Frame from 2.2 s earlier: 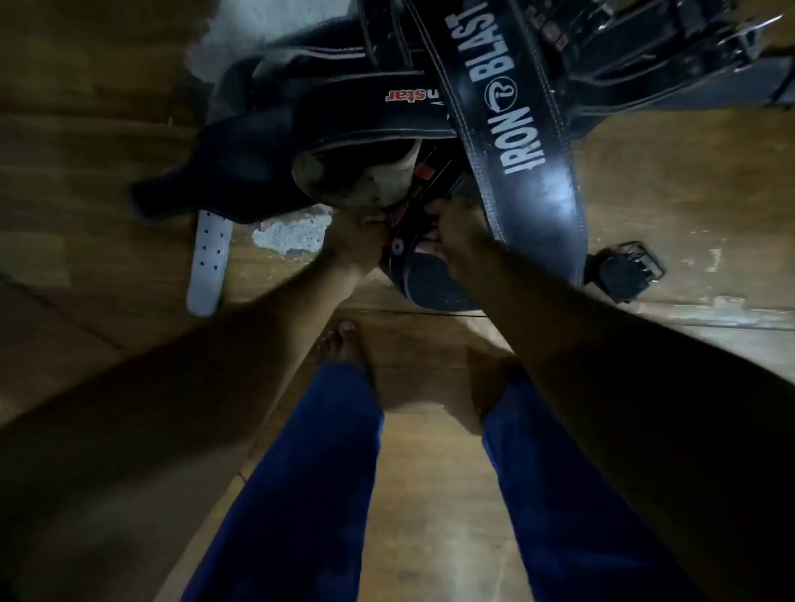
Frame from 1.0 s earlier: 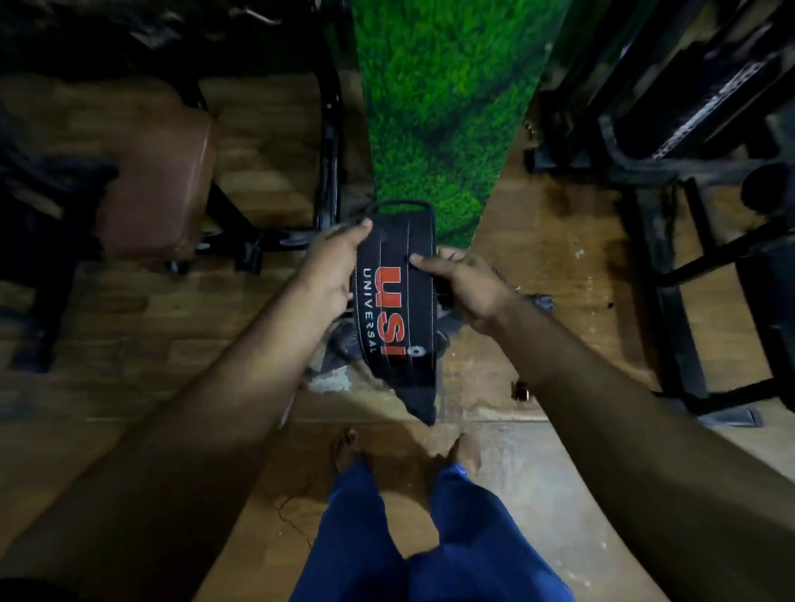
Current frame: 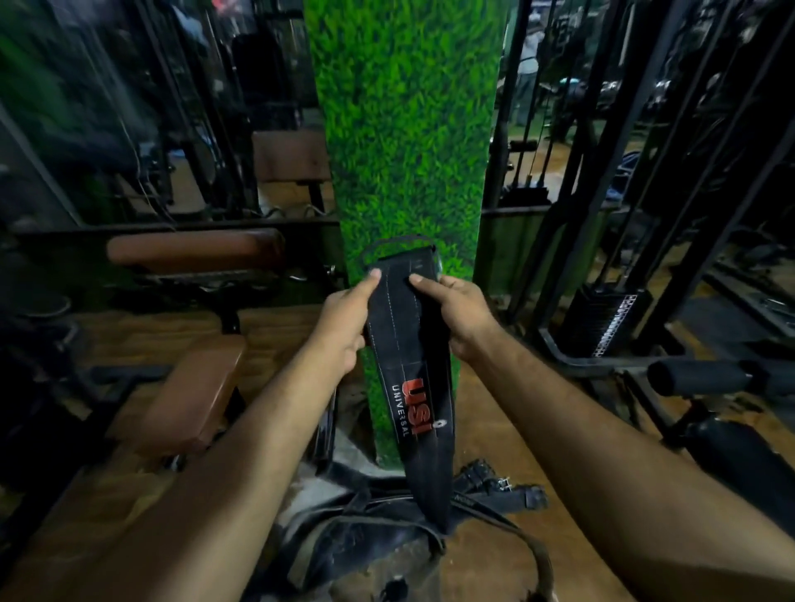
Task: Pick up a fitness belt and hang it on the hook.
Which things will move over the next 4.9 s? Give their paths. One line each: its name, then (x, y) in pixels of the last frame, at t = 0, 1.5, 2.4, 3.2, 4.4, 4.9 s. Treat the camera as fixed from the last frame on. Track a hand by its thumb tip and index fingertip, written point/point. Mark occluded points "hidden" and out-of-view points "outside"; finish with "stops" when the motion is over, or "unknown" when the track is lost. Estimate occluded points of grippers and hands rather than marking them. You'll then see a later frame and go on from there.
black USI Universal fitness belt: (414, 379) (418, 193) (420, 214) (409, 200) (366, 220) (337, 263)
left hand: (389, 272)/(394, 287) (409, 151)/(412, 149) (416, 228)/(409, 258) (406, 86)/(411, 87) (320, 92)/(322, 100) (298, 100)/(323, 97)
right hand: (409, 283)/(406, 286) (440, 7)/(451, 4) (468, 71)/(476, 68) (414, 128)/(410, 127) (388, 129)/(386, 163) (359, 104)/(369, 116)

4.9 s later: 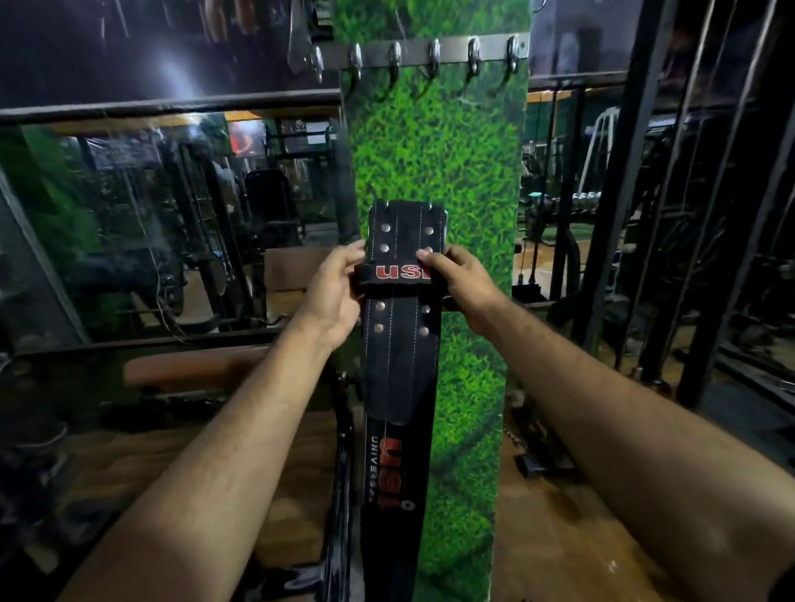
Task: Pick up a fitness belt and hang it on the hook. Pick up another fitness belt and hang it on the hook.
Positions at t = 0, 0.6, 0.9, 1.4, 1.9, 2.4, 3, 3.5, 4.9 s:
black USI Universal fitness belt: (400, 397) (464, 396) (503, 337) (511, 260) (495, 255) (507, 276) (491, 292) (472, 323) (478, 458)
left hand: (365, 255)/(385, 251) (430, 222)/(443, 235) (477, 171)/(492, 185) (500, 70)/(504, 102) (497, 78)/(498, 115) (505, 147)/(512, 162) (494, 300)/(498, 301) (483, 399)/(482, 400) outside
right hand: (417, 254)/(426, 263) (478, 219)/(475, 238) (531, 177)/(528, 186) (552, 74)/(539, 101) (536, 94)/(519, 113) (559, 157)/(528, 182) (518, 287)/(511, 296) (502, 393)/(503, 391) outside

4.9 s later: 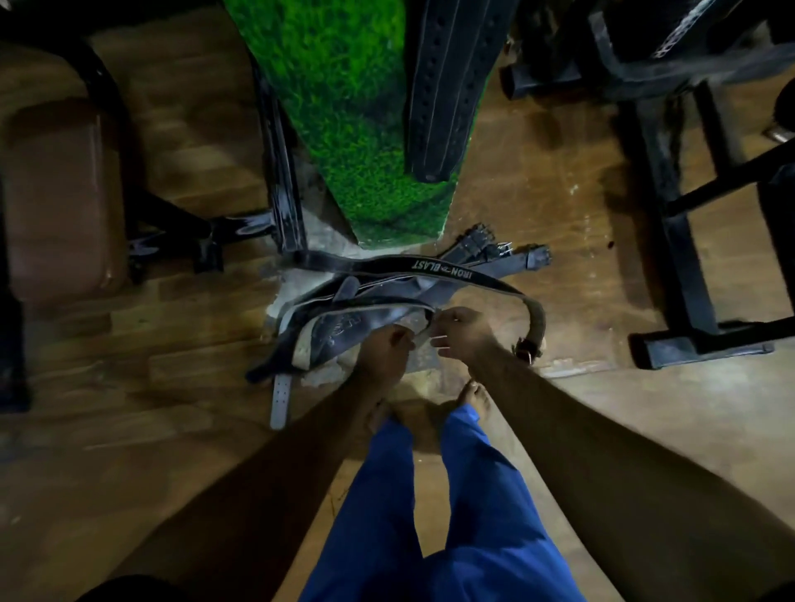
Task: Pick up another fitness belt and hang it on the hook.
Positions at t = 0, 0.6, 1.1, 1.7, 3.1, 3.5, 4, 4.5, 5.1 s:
plain black belt with white stitching: (354, 292) (354, 292) (380, 288) (351, 279) (344, 166) (271, 243) (288, 242) hidden hidden
left hand: (408, 338)/(409, 356) (385, 304)/(386, 318) (377, 282)/(382, 280) (380, 270)/(381, 262) (324, 158)/(308, 139) (262, 72)/(262, 80) unknown
right hand: (429, 319)/(433, 325) (407, 300)/(406, 303) (396, 281)/(401, 283) (395, 271)/(394, 273) (316, 220)/(323, 232) (351, 123)/(368, 156) unknown

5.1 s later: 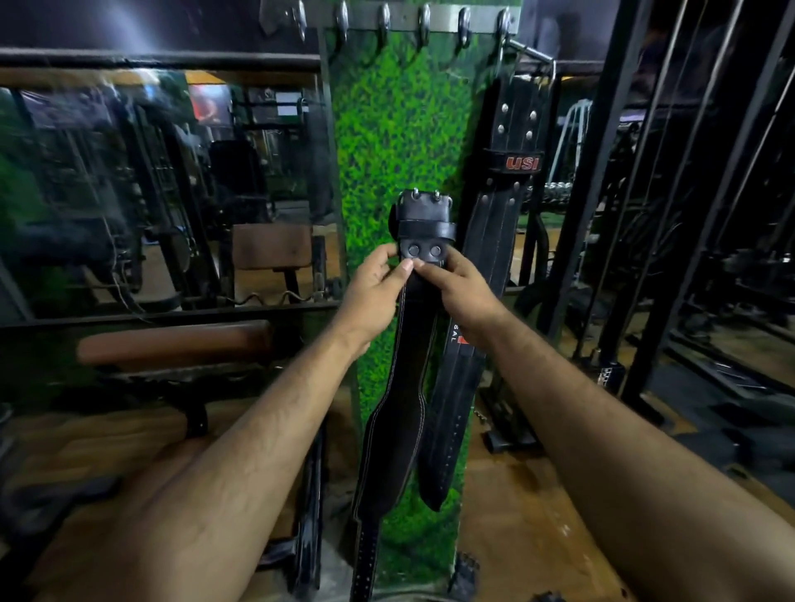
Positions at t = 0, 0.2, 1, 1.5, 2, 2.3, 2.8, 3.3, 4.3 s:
plain black belt with white stitching: (400, 403) (415, 393) (476, 346) (450, 339) (454, 322) (447, 318) (431, 352) (413, 340) (370, 401)
left hand: (408, 263)/(417, 255) (421, 251)/(425, 237) (475, 247)/(461, 268) (454, 222)/(454, 237) (451, 287)/(438, 303) (439, 233)/(424, 219) (433, 140)/(445, 155) (383, 141)/(403, 158) (375, 212)/(380, 230)
right hand: (412, 266)/(407, 254) (439, 228)/(424, 249) (492, 133)/(478, 161) (476, 152)/(456, 191) (489, 112)/(479, 138) (475, 131)/(471, 153) (422, 217)/(411, 226) (381, 268)/(396, 279) (393, 216)/(384, 241)

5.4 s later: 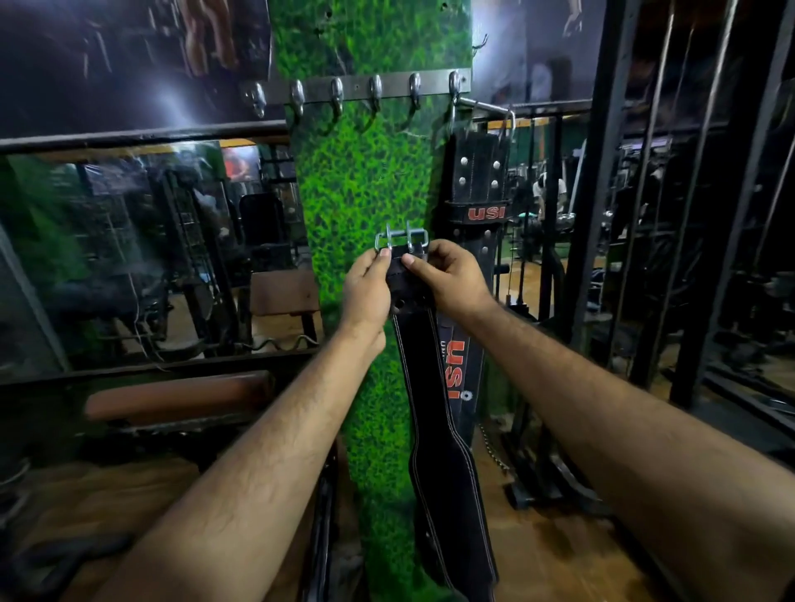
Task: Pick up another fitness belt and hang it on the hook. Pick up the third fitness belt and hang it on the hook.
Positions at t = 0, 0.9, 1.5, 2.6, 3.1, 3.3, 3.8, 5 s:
plain black belt with white stitching: (435, 434) (398, 361) (426, 324) (433, 338) (427, 333) (422, 334) (420, 365) (445, 503)
left hand: (389, 252)/(402, 256) (397, 167)/(403, 192) (398, 109)/(399, 147) (414, 217)/(417, 225) (420, 328)/(425, 327) (417, 357)/(415, 365) (418, 444)/(405, 458) outside
right hand: (400, 258)/(413, 268) (411, 183)/(422, 189) (420, 118)/(423, 143) (421, 225)/(426, 240) (425, 326)/(433, 339) (427, 359)/(427, 358) (424, 434)/(429, 438) outside

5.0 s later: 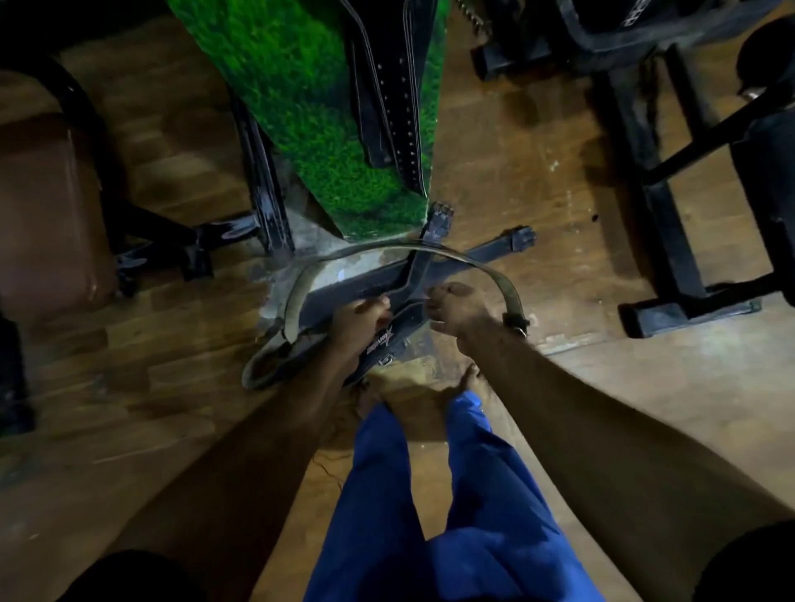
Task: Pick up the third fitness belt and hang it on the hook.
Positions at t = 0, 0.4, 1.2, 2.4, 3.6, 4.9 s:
black belt with red and white star logo: (383, 339) (383, 339) (415, 308) (412, 307) (223, 312) hidden
left hand: (388, 301)/(392, 313) (414, 321)/(410, 335) (417, 307)/(408, 298) (367, 143)/(374, 181) outside unknown
right hand: (432, 295)/(430, 299) (434, 316)/(434, 323) (422, 315)/(419, 316) (402, 216)/(408, 226) unknown

